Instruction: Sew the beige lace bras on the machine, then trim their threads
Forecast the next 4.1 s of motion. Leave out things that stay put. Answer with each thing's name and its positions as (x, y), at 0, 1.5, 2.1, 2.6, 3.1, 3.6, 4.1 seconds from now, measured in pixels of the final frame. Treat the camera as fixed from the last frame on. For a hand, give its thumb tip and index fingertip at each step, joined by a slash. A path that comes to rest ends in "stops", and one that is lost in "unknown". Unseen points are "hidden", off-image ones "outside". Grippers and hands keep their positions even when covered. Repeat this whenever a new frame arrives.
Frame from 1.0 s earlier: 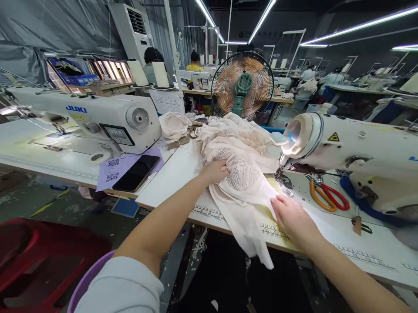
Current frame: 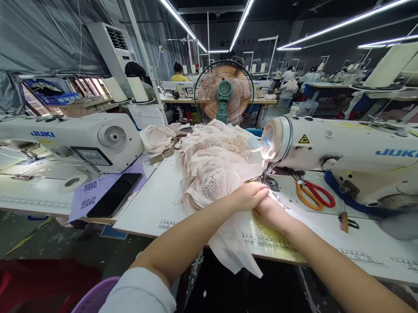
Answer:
beige lace bra: (223, 198) (220, 199) (224, 197) (223, 193) (226, 191) (231, 184) (256, 221)
left hand: (269, 193)/(268, 203) (262, 191)/(260, 190) (265, 203)/(267, 199) (260, 193)/(261, 190) (257, 186)/(258, 182) (217, 193)/(224, 182) (245, 184)/(240, 187)
right hand: (243, 204)/(243, 200) (262, 217)/(257, 206) (267, 219)/(260, 207) (272, 219)/(264, 209) (272, 221)/(261, 215) (239, 244)/(229, 236) (300, 236)/(297, 246)

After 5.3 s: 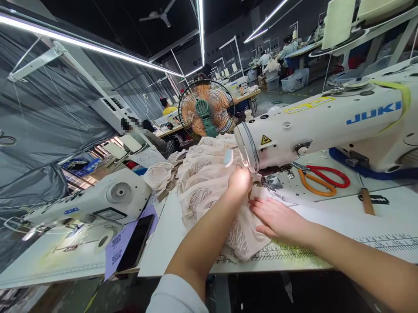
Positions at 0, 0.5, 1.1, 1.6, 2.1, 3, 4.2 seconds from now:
beige lace bra: (234, 217) (239, 229) (240, 226) (240, 224) (240, 223) (238, 220) (223, 202)
left hand: (250, 178)/(248, 174) (268, 208)/(266, 197) (268, 207)/(265, 195) (269, 207)/(264, 190) (267, 207)/(265, 193) (264, 206)/(264, 192) (261, 201)/(268, 198)
right hand: (256, 226)/(249, 208) (270, 228)/(260, 216) (277, 218)/(270, 208) (278, 217)/(271, 212) (278, 217)/(272, 214) (277, 218)/(272, 214) (283, 208)/(276, 210)

